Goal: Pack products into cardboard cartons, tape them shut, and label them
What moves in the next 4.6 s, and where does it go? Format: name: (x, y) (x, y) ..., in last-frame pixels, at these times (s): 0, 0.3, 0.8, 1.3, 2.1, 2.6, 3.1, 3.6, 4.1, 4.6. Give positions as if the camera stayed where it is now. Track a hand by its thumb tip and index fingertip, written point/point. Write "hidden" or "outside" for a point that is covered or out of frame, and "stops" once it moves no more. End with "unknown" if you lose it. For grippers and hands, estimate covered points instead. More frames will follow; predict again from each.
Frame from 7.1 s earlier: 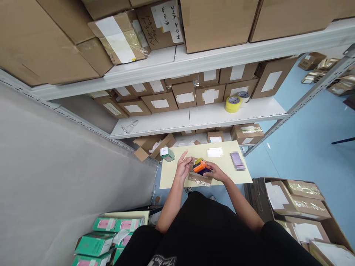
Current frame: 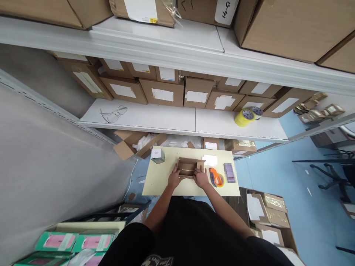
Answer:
small brown cardboard carton: (190, 168) (191, 167) (188, 170) (177, 224) outside outside outside outside outside (196, 201)
white packing padding: hidden hidden hidden hidden hidden hidden hidden outside outside (198, 215)
left hand: (185, 178)/(182, 173) (185, 176)/(183, 175) (180, 180)/(180, 180) (174, 238)/(175, 236) outside outside outside outside outside (186, 214)/(187, 210)
right hand: (193, 177)/(192, 175) (202, 178)/(202, 171) (199, 173)/(198, 162) (183, 196)/(182, 195) outside outside outside outside outside (206, 198)/(202, 187)

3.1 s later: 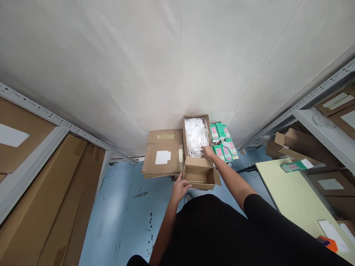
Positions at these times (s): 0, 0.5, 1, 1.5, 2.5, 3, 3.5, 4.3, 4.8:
small brown cardboard carton: (200, 174) (215, 166) (279, 180) (344, 207) (338, 177) (338, 177) (338, 177) (326, 184) (338, 192)
green product box with white top: (297, 166) (297, 166) (297, 166) (297, 166) (294, 161) (287, 153) (309, 176) (295, 188) (297, 189)
white packing padding: hidden (216, 160) (284, 183) outside outside outside outside hidden hidden
left hand: (190, 185)/(190, 184) (205, 178)/(204, 176) (257, 185)/(256, 184) (304, 199)/(305, 199) (296, 157)/(298, 154) (294, 147)/(291, 143) (314, 160)/(311, 158) (293, 183)/(296, 182) (290, 183)/(289, 185)
right hand: (199, 148)/(200, 149) (220, 163)/(215, 160) (283, 182)/(285, 172) (346, 220)/(351, 214) unknown

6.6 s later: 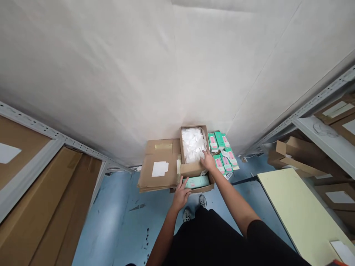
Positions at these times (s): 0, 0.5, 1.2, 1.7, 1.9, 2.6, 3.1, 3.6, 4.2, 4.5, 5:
small brown cardboard carton: (196, 180) (196, 180) (196, 182) (243, 193) (288, 209) (346, 229) (323, 206) (322, 205) (322, 204) (327, 207) (321, 206)
green product box with white top: (197, 182) (198, 183) (195, 187) (236, 197) (275, 210) (323, 225) (309, 206) (310, 204) (310, 203) (311, 205) hidden
white packing padding: hidden (201, 153) (200, 179) (238, 192) (274, 204) (326, 223) (313, 206) (314, 205) (314, 203) (318, 206) (314, 206)
left hand: (190, 192)/(192, 194) (190, 192)/(192, 194) (192, 198)/(194, 199) (227, 204)/(227, 206) (259, 212)/(259, 214) (302, 216)/(300, 218) (297, 201)/(298, 201) unknown
right hand: (201, 159)/(202, 151) (200, 152)/(199, 152) (203, 183)/(201, 174) (251, 197)/(249, 187) (299, 219)/(299, 207) outside (351, 240)/(354, 242) (345, 242)/(331, 235) (318, 221)/(323, 222) (320, 224)/(327, 228) (321, 226)/(321, 232)

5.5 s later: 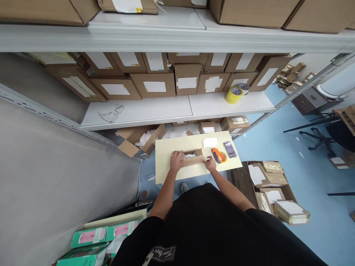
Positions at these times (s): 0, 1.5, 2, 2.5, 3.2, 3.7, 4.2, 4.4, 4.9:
small brown cardboard carton: (191, 157) (199, 156) (195, 156) (198, 157) stops
orange and blue tape dispenser: (219, 155) (221, 152) (205, 154) (207, 156) (206, 157) (209, 154) (212, 152) (212, 153) (209, 154)
left hand: (184, 160)/(183, 150) (194, 162)/(192, 153) (195, 162)/(192, 153) (199, 150)/(198, 147) (208, 148)/(206, 153) (208, 147)/(206, 151) (198, 140)/(198, 142) (182, 145)/(182, 147) unknown
right hand: (202, 160)/(206, 158) (219, 153)/(218, 153) (205, 157)/(205, 154) (207, 160)/(206, 156) (209, 162)/(207, 157) (213, 158)/(210, 155) (216, 155)/(216, 155) (216, 155)/(219, 156) (210, 155)/(215, 155)

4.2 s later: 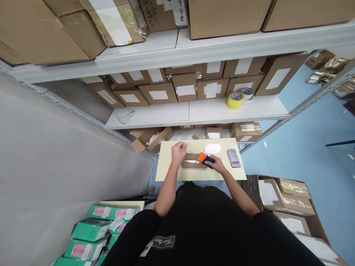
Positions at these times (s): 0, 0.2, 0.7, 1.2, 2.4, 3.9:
small brown cardboard carton: (194, 161) (194, 161) (194, 161) (194, 161) (178, 159) (171, 161)
orange and blue tape dispenser: (206, 159) (207, 160) (205, 160) (204, 159) (184, 156) (169, 159)
left hand: (186, 145)/(187, 147) (173, 148)/(175, 150) unknown
right hand: (206, 162)/(208, 162) (207, 162)/(213, 163) (204, 162)/(211, 163) (203, 160)/(210, 161) (182, 156)/(191, 156) (168, 159)/(175, 160)

